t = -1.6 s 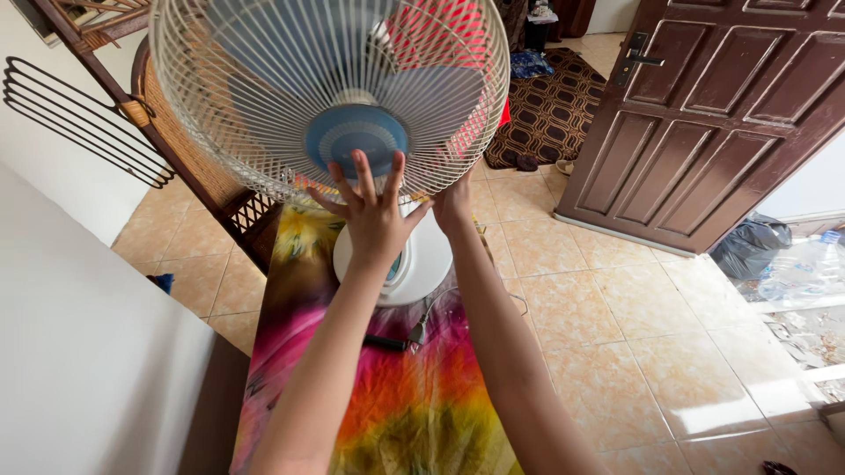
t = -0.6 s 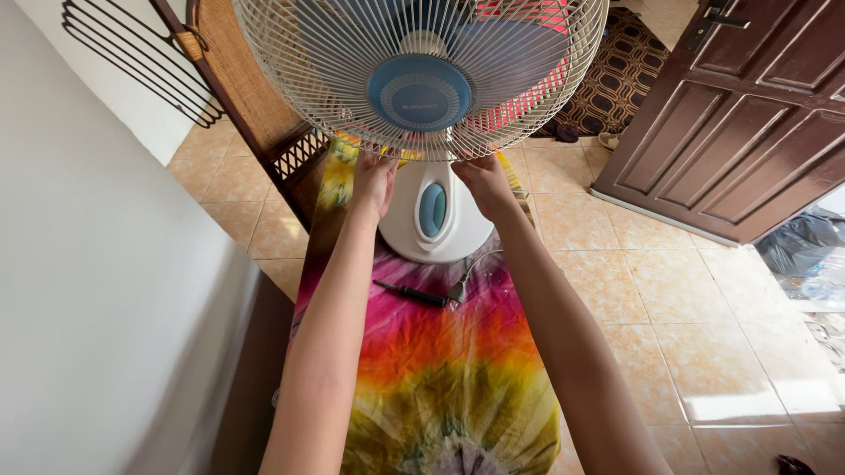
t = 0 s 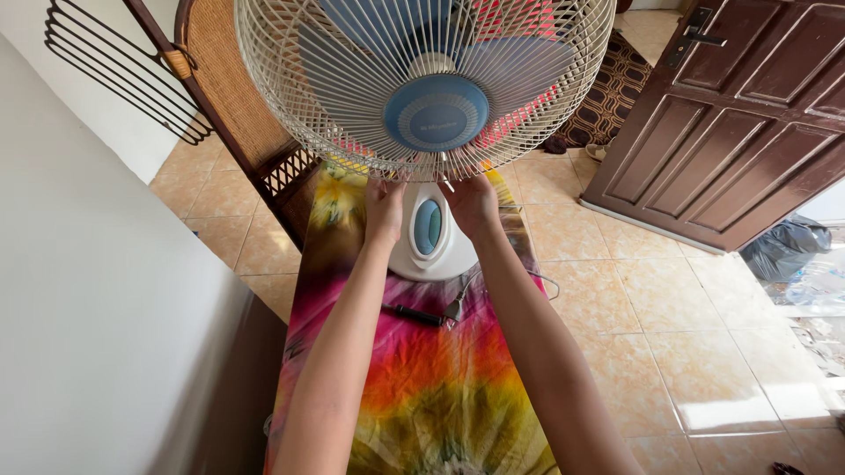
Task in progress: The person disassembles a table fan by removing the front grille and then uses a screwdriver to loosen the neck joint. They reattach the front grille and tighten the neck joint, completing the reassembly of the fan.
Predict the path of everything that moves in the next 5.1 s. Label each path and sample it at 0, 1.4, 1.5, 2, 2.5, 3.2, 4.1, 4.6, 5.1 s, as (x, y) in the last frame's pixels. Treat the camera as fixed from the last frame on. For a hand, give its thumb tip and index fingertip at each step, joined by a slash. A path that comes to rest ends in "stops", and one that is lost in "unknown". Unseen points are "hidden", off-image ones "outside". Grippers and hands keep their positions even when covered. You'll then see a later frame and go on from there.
white and blue table fan: (428, 112) (439, 110) (437, 104) (435, 102) (442, 110) (448, 121) (427, 101) (432, 102) (444, 98)
left hand: (405, 175)/(402, 166) (299, 148)/(298, 122) (305, 143)/(294, 120) (275, 95)/(269, 67) (296, 138)/(288, 99) (329, 133)/(300, 65) (326, 130)/(281, 84) (345, 54)/outside outside
right hand: (470, 170)/(459, 157) (564, 85)/(541, 78) (563, 79)/(550, 77) (574, 60)/(578, 46) (575, 85)/(567, 75) (333, 151)/(426, 47) (346, 142)/(387, 58) (376, 102)/(392, 8) (380, 126)/outside

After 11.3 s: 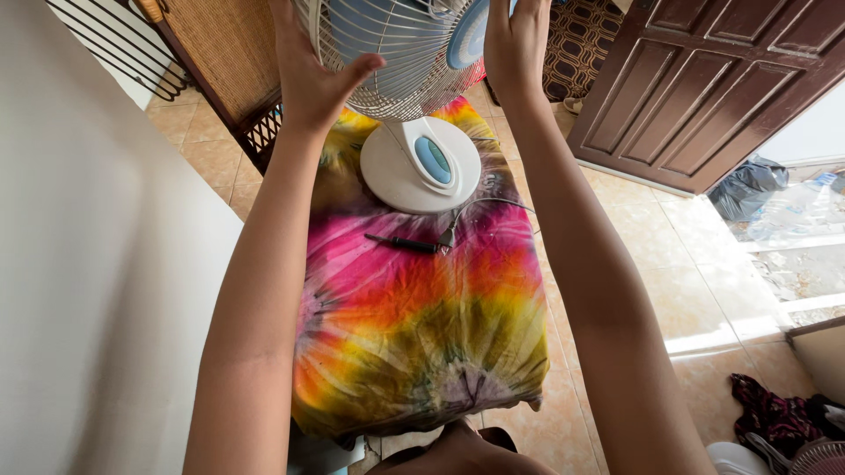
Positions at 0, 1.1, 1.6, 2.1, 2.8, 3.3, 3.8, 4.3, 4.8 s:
white and blue table fan: (416, 69) (401, 47) (413, 36) (419, 31) (428, 44) (428, 44) (428, 44) (433, 26) (415, 22)
left hand: (381, 72)/outside (345, 73)/(295, 4) (351, 79)/(314, 10) (355, 86)/(310, 4) (341, 195)/(433, 187) (414, 188)/(464, 181) (402, 128)/(393, 134) (365, 94)/(352, 105) (323, 82)/(327, 80)
right hand: outside (357, 104)/outside (367, 97)/outside (355, 96)/outside (502, 119)/(438, 112) (456, 207)/(426, 176) (510, 76)/(502, 69) (529, 48)/(494, 39) (521, 59)/(514, 39)

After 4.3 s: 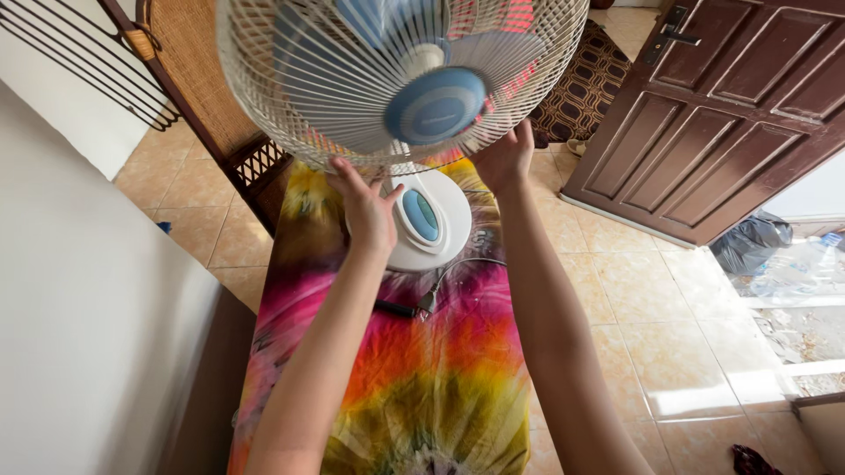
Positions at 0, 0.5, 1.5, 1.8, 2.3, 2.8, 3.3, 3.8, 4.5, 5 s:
white and blue table fan: (409, 103) (385, 103) (393, 115) (396, 113) (384, 111) (380, 117) (385, 116) (379, 111) (365, 103) (368, 107)
left hand: (337, 161)/(330, 162) (289, 148)/(303, 136) (565, 133)/(528, 36) (539, 132)/(540, 31) (496, 127)/(522, 49) (427, 109)/(487, 72) (511, 166)/(507, 60) (503, 160)/outside (500, 154)/(483, 15) (509, 149)/(491, 7)
right hand: (523, 113)/(487, 101) (513, 128)/(507, 106) (546, 113)/(533, 81) (543, 118)/(537, 74) (520, 127)/(539, 59) (514, 149)/(539, 73) (557, 113)/(555, 37) outside outside outside

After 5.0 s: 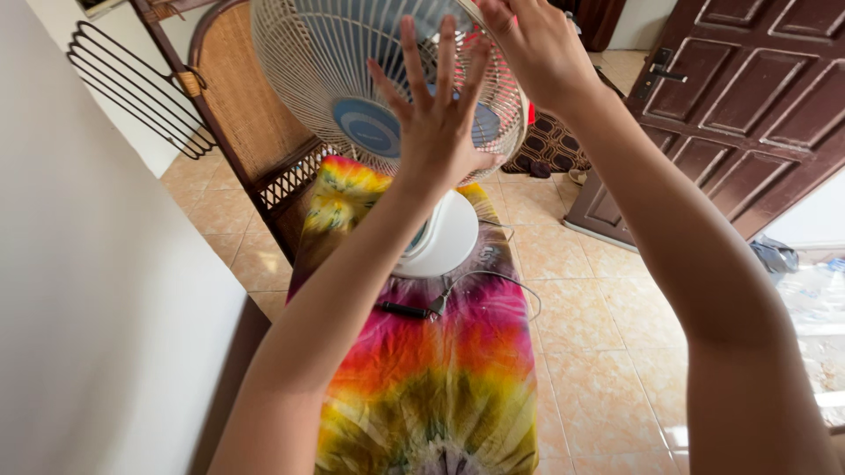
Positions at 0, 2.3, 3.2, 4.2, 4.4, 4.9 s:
white and blue table fan: (399, 112) (414, 119) (408, 118) (409, 115) (408, 116) (418, 123)
left hand: (506, 158)/(484, 47) (499, 89)/(442, 20) (497, 98)/(439, 41) (475, 183)/(432, 139) (474, 179)/(431, 142) (473, 187)/(422, 144)
right hand: (493, 9)/(494, 1) (479, 12)/(488, 15) (469, 31)/outside (471, 187)/(490, 136) (469, 185)/(478, 143) (468, 186)/(477, 160)

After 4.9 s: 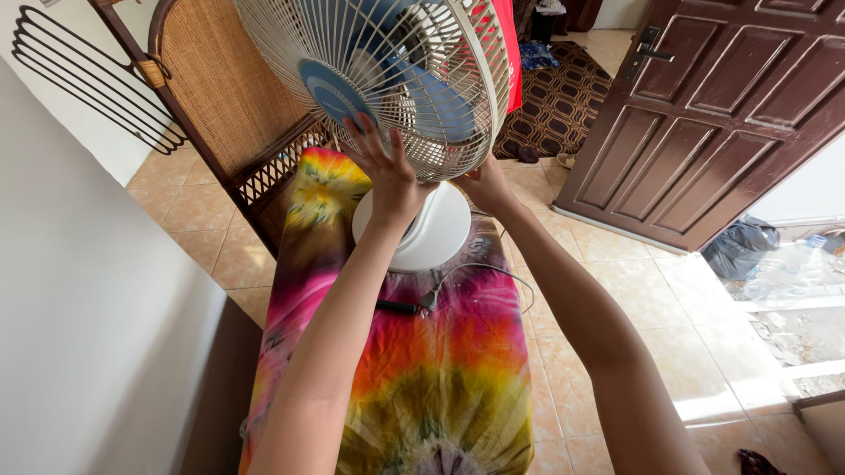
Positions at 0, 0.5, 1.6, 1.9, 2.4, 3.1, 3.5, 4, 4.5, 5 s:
white and blue table fan: (389, 106) (403, 104) (421, 104) (428, 105) (425, 116) (414, 122) (400, 128) (427, 118) (426, 127) (437, 130)
left hand: (450, 174)/(392, 129) (452, 177)/(389, 123) (402, 231)/(387, 207) (397, 226)/(380, 201) (335, 200)/(281, 141) (378, 201)/(299, 151) (421, 199)/(314, 165) (478, 199)/(383, 156) (383, 172)/(349, 137) (389, 111)/(374, 105)
right hand: (446, 173)/(454, 145) (453, 179)/(478, 129) (425, 146)/(431, 132) (416, 136)/(423, 123) (406, 144)/(410, 131) (374, 190)/(375, 176) (379, 188)/(378, 174) (400, 200)/(398, 187) (399, 201)/(397, 186) (525, 163)/(522, 136)

